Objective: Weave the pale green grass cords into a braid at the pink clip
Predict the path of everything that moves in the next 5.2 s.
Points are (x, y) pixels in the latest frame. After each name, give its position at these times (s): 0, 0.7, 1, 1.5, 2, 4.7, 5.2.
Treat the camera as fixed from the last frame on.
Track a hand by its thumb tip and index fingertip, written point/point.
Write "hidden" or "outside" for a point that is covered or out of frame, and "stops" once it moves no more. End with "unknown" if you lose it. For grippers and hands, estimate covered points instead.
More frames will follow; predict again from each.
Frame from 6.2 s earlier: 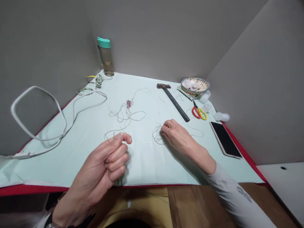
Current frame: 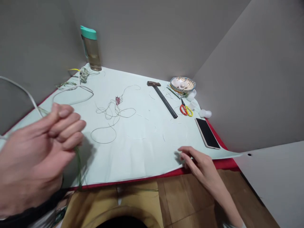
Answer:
bundle of pale green grass cords: (78, 165) (107, 147) (119, 154) (79, 174) (122, 181) hidden hidden
single pale green grass cord: hidden hidden (141, 150) (213, 114) (133, 143) hidden hidden
left hand: (69, 104)/(65, 122) (129, 145)/(132, 143) (139, 156)/(141, 152) (82, 120)/(74, 140) (135, 134)/(138, 146) unknown
right hand: (181, 157)/(177, 158) (147, 160)/(145, 163) (145, 147)/(146, 149) (225, 95)/(225, 100) (144, 148)/(138, 148) unknown

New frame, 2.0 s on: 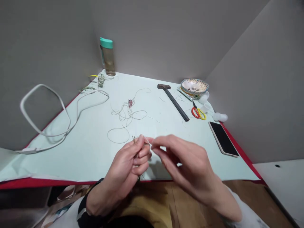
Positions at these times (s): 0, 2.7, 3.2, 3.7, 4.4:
bundle of pale green grass cords: (138, 179) hidden hidden hidden (154, 135)

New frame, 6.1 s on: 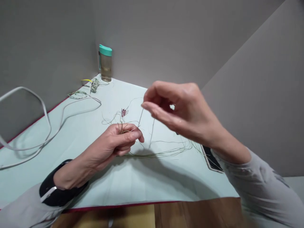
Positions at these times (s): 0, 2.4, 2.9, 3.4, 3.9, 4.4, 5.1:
bundle of pale green grass cords: (157, 155) (146, 149) (144, 147) (163, 146) (139, 133) (170, 129) (135, 146)
left hand: (144, 131)/(142, 140) (107, 103)/(115, 98) (105, 103)/(113, 98) (106, 104)/(112, 96) (77, 104)/(73, 81) (74, 101)/(63, 78) (97, 103)/(93, 101)

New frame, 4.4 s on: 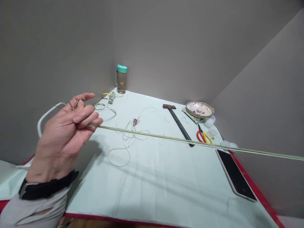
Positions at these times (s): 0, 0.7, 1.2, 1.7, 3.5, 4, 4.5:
bundle of pale green grass cords: (181, 141) (153, 169) (151, 169) (155, 170) (207, 85) (171, 47) (134, 33)
left hand: (96, 113)/(91, 97) (114, 114)/(110, 113) (119, 117)/(117, 119) (122, 118)/(118, 120) (105, 110)/(106, 113) (108, 116)/(110, 114) (116, 118)/(119, 120)

